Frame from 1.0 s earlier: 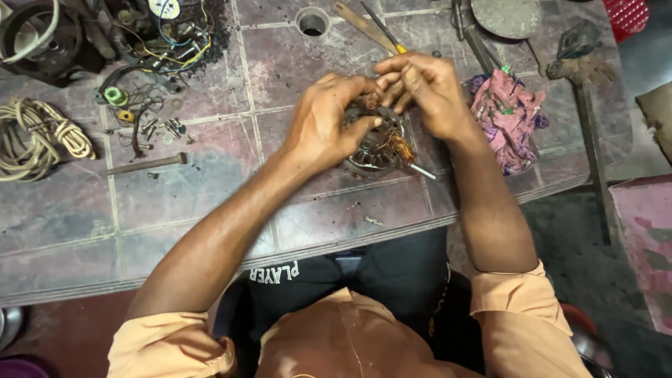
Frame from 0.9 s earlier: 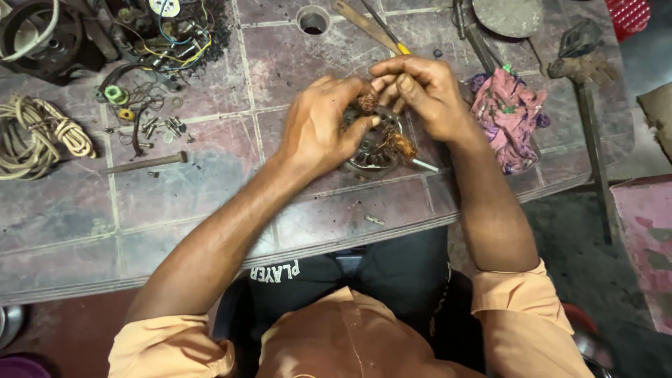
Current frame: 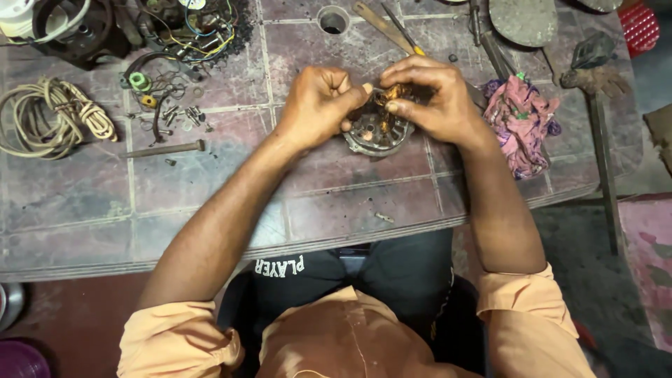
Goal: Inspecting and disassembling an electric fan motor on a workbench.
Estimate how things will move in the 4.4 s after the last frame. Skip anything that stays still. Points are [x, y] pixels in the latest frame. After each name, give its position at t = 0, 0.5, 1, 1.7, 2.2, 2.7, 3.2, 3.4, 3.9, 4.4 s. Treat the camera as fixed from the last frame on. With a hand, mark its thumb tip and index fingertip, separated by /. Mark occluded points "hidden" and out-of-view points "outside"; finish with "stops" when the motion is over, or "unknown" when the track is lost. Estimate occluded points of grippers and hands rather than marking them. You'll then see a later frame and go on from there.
round metal fan motor with copper windings: [378, 124] [383, 121] [390, 117] [398, 131] [396, 125] [404, 126] [399, 110] [402, 113] [388, 96] [402, 113]
black-handled screwdriver: hidden [462, 145] [460, 135] [448, 194] [425, 194] [412, 190] [403, 161] [419, 136] [457, 161] [433, 204]
left hand: [369, 87]/[346, 112] [362, 134]/[369, 89] [380, 105]/[367, 92] [405, 138]/[386, 122] [390, 183]/[389, 72] [403, 154]/[396, 77] [404, 127]/[383, 70] [403, 141]/[386, 71] [392, 130]/[369, 43] [385, 171]/[414, 54]
right hand: [386, 109]/[386, 83] [498, 40]/[510, 27] [467, 157]/[472, 137] [457, 214]/[463, 192] [432, 209]/[436, 195] [413, 207]/[418, 192] [400, 177]/[406, 153] [414, 152]/[421, 130] [454, 193]/[472, 163] [430, 229]/[439, 207]

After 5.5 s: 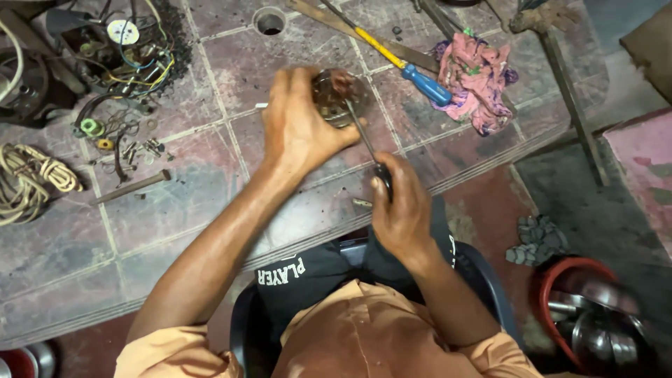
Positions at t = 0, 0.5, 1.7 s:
round metal fan motor with copper windings: [337, 98] [317, 84] [310, 112]
black-handled screwdriver: [373, 155] [356, 127] [421, 115]
left hand: [359, 121]/[314, 71] [340, 104]/[288, 66] [278, 108]/[313, 66]
right hand: [379, 178]/[383, 153] [368, 148]/[369, 129] [417, 143]/[427, 121]

